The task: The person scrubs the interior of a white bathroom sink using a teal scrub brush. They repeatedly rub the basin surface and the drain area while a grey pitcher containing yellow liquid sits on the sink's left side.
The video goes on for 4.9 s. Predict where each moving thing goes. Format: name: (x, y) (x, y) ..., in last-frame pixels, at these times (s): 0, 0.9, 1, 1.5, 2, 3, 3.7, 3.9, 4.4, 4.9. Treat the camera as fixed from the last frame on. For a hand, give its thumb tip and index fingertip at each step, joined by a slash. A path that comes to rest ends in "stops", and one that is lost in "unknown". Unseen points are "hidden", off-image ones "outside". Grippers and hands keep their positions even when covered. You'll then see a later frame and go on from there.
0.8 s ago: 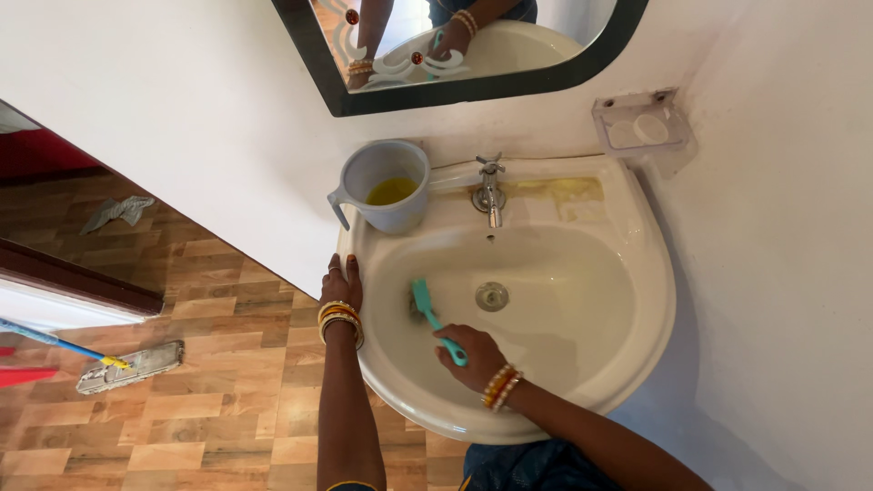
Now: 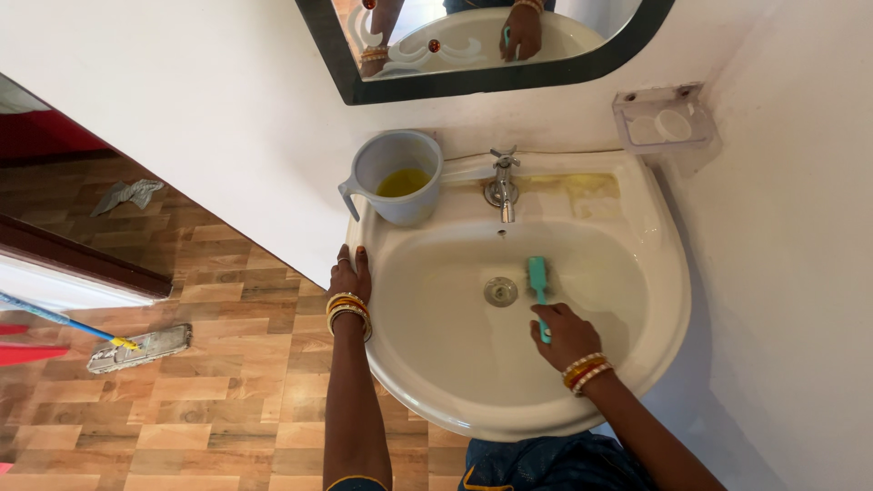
teal scrub brush: (540, 295) (449, 336) (473, 358) (512, 359) (548, 348) (573, 340) (594, 322) (511, 361) (534, 297) (506, 328)
right hand: (533, 324)/(534, 309) (466, 355)/(457, 342) (503, 376)/(490, 364) (508, 387)/(509, 373) (535, 382)/(535, 366) (558, 371)/(566, 354) (588, 357)/(591, 339) (521, 385)/(521, 368) (521, 319)/(527, 309) (512, 349)/(511, 334)

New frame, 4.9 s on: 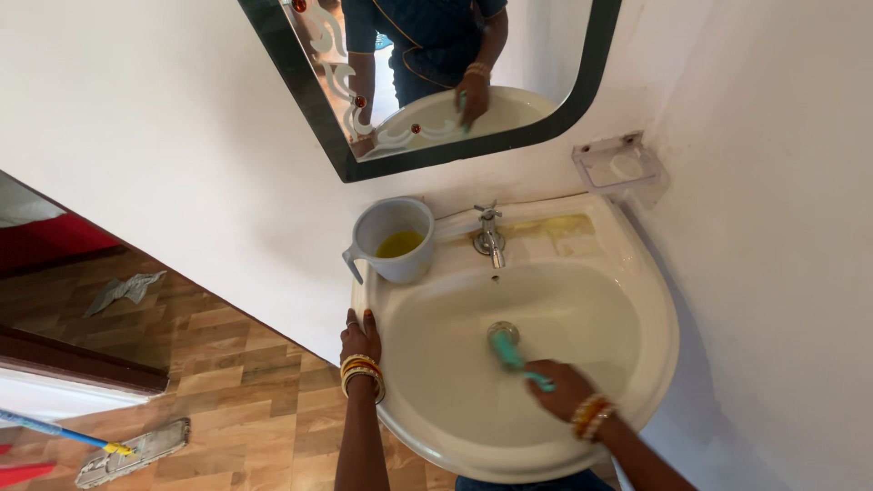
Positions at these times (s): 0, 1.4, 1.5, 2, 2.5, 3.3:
teal scrub brush: (517, 361) (445, 370) (449, 385) (496, 394) (582, 314) (605, 292)
right hand: (526, 381)/(523, 367) (464, 380)/(455, 375) (480, 391)/(468, 387) (518, 410)/(505, 395) (602, 338)/(593, 323) (636, 328)/(619, 313)

